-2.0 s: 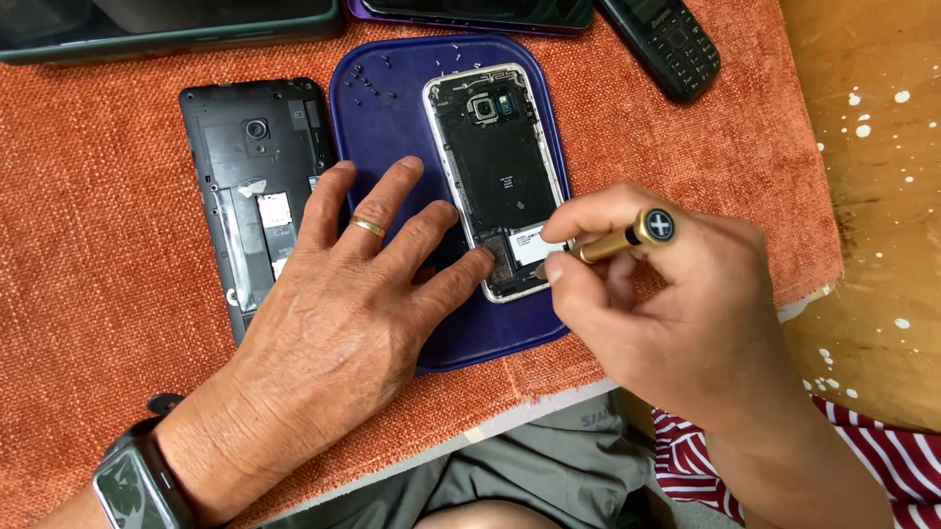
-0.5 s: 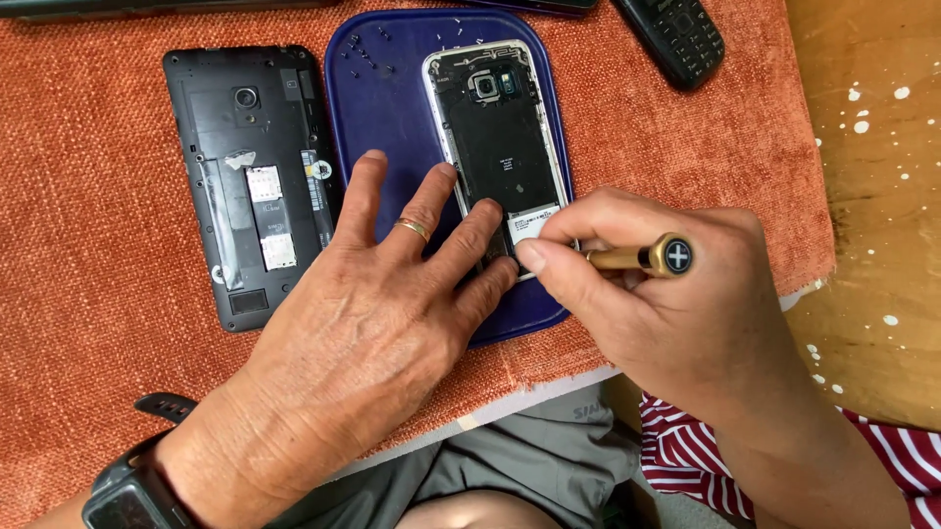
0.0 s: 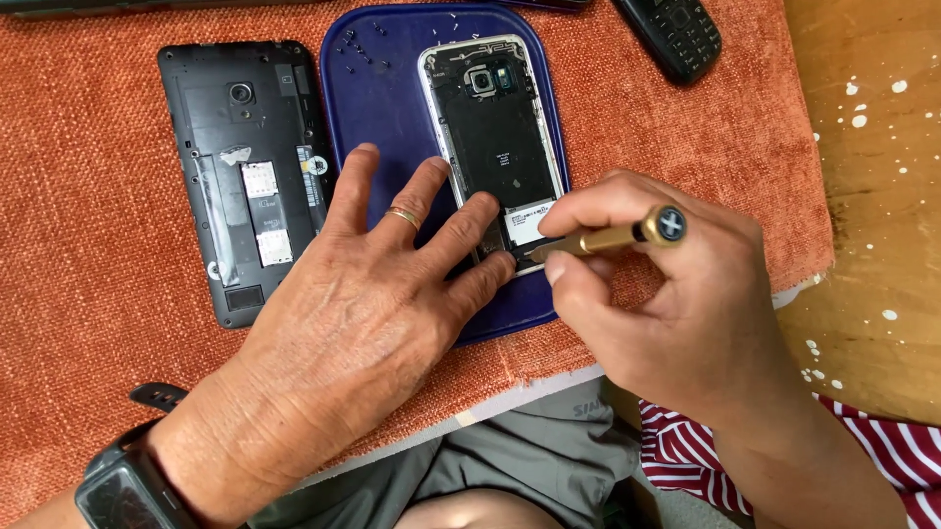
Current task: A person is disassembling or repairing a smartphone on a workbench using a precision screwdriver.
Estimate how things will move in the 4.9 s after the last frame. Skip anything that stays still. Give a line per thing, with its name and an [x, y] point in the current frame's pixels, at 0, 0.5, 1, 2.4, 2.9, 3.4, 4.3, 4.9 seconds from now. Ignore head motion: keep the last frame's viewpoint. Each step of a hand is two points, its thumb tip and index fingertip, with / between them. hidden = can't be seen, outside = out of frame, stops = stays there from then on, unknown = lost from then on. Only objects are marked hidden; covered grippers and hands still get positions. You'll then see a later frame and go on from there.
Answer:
gold precision screwdriver: [606, 240] [639, 259] [646, 282] [646, 283] [650, 250] [642, 252] [630, 262] [590, 244]
right hand: [569, 259]/[548, 252] [573, 247]/[590, 217] [602, 255]/[618, 232] [595, 257]/[596, 241] [581, 248]/[575, 255] [575, 247]/[566, 259] [562, 257]/[562, 279] [548, 249]/[547, 266]

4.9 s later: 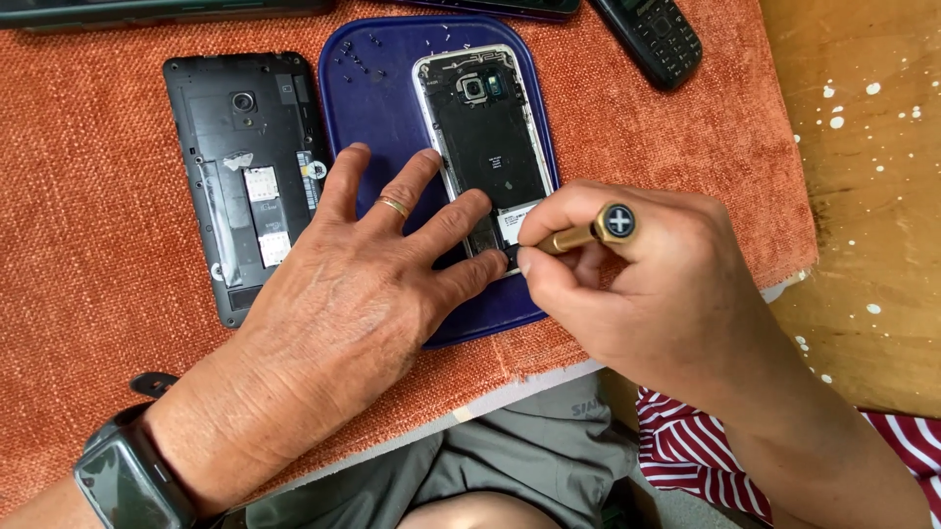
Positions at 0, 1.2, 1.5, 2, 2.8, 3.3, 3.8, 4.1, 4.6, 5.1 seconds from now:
gold precision screwdriver: [576, 237] [580, 235] [577, 237] [585, 243] [582, 249] [588, 242] [592, 237] [576, 233] [620, 266] [623, 282]
left hand: [452, 291]/[501, 254] [447, 297]/[493, 256] [463, 293]/[498, 255] [460, 289]/[497, 254] [453, 294]/[494, 257] [453, 291]/[494, 254] [443, 294]/[497, 259] [410, 255]/[478, 224] [427, 250]/[470, 228] [430, 256]/[465, 230]
right hand: [536, 243]/[536, 259] [536, 237]/[523, 232] [548, 241]/[526, 236] [530, 231]/[522, 228] [540, 246]/[520, 245] [538, 238]/[521, 235] [528, 237]/[528, 255] [527, 243]/[528, 248] [571, 271]/[574, 221] [588, 262]/[580, 266]

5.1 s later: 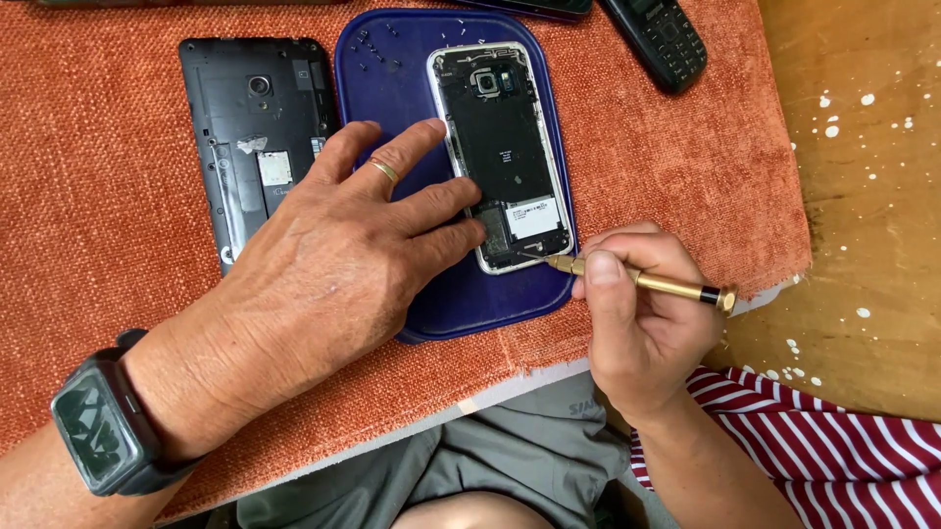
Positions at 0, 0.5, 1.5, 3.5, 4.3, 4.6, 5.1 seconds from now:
gold precision screwdriver: [635, 278] [641, 283] [602, 280] [602, 275] [584, 321] [573, 325] [567, 324]
left hand: [445, 249]/[478, 225] [440, 240]/[474, 226] [445, 247]/[471, 229] outside/[805, 314] [409, 245]/[474, 209] [412, 241]/[478, 217] [425, 240]/[478, 214]
right hand: [602, 257]/[591, 262] [601, 262]/[596, 262] [559, 260]/[554, 264] [558, 256]/[553, 263] [563, 312]/[570, 290] [549, 309]/[557, 299] [544, 308]/[554, 301]

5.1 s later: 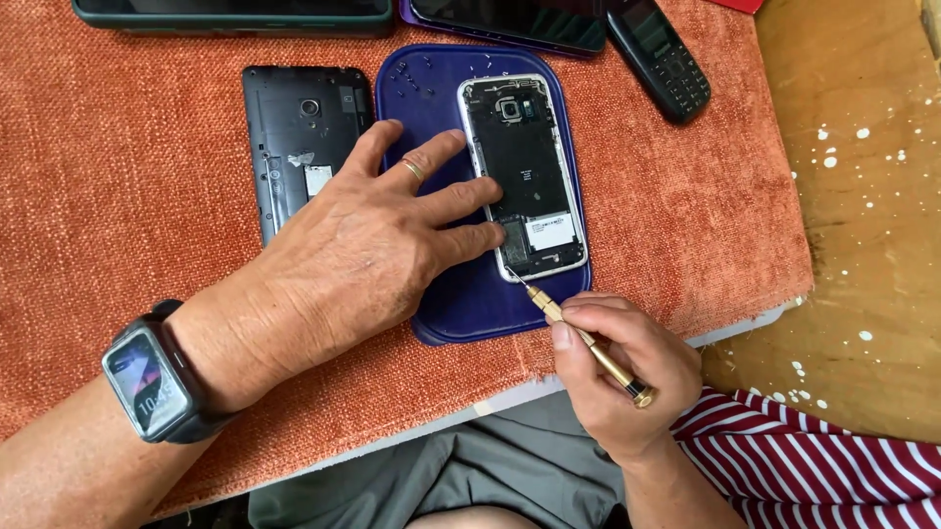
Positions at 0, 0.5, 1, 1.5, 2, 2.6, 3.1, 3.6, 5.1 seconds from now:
gold precision screwdriver: [582, 335] [582, 337] [584, 336] [585, 337] [584, 335] [627, 312] [608, 278] [596, 254] [554, 237]
right hand: [560, 319]/[570, 313] [562, 319]/[570, 314] [562, 320]/[570, 315] [565, 320]/[571, 315] [566, 317]/[572, 313] [601, 290]/[601, 286] [567, 252]/[576, 265] [543, 236]/[555, 259] [514, 253]/[515, 261]

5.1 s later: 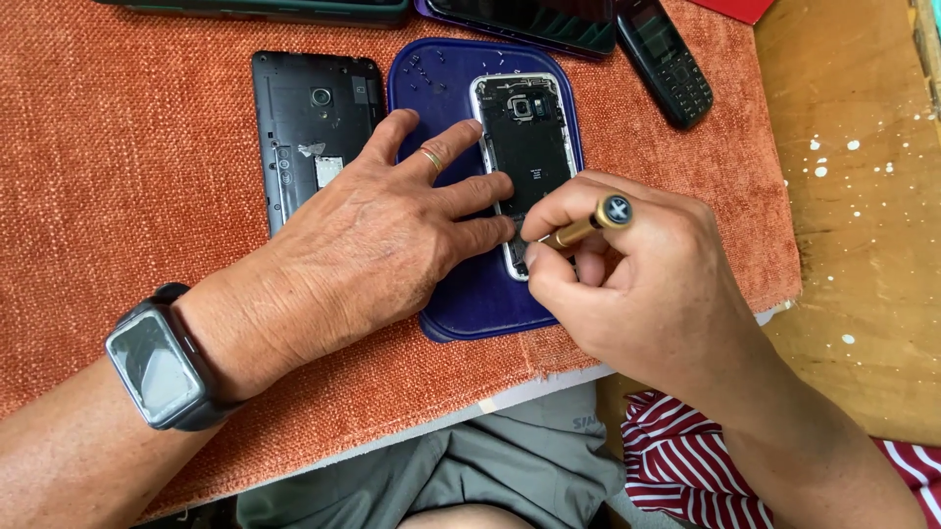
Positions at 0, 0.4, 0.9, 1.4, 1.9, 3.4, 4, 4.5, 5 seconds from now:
gold precision screwdriver: [575, 231] [576, 227] [587, 247] [578, 238] [604, 229] [621, 302] [632, 275] [626, 268] [587, 248]
left hand: [468, 240]/[512, 223] [466, 239]/[504, 224] [467, 242]/[512, 218] [473, 244]/[510, 223] [468, 244]/[510, 224] [510, 254]/[506, 244] [515, 256]/[509, 234] [505, 254]/[502, 234] [431, 263]/[483, 317]
right hand: [533, 246]/[536, 254] [525, 244]/[542, 260] [534, 248]/[535, 259] [536, 256]/[538, 260] [564, 239]/[559, 233] [593, 289]/[589, 279] [600, 264]/[589, 263] [589, 257]/[582, 262] [535, 257]/[549, 257]

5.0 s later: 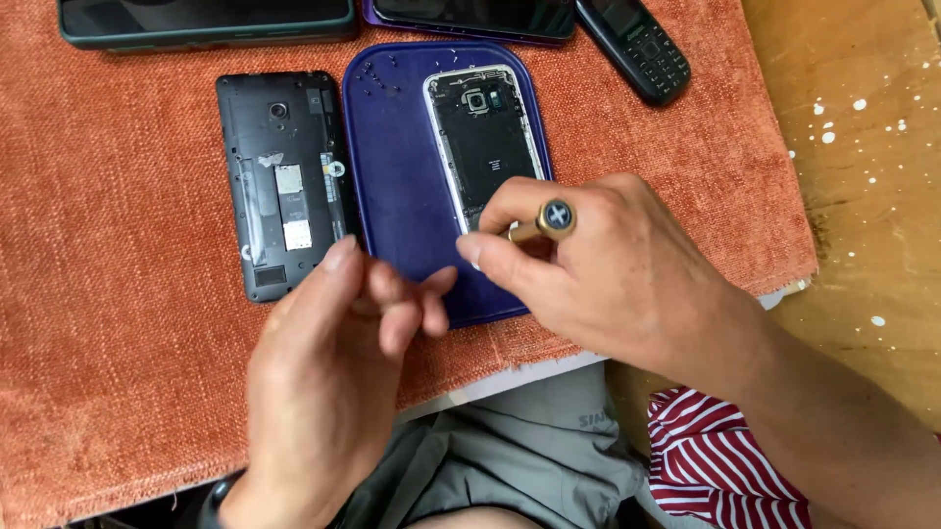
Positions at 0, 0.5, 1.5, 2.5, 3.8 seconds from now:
gold precision screwdriver: [525, 231] [519, 200] [516, 216] [523, 234] [579, 211]
left hand: [351, 252]/[402, 301] [388, 171]/[455, 241] [383, 169]/[462, 254] [500, 299]/[489, 301] [596, 223]/[522, 246]
right hand: [472, 243]/[488, 243] [501, 205]/[543, 268] [506, 219]/[546, 256] [502, 253]/[505, 267] [533, 245]/[570, 279]

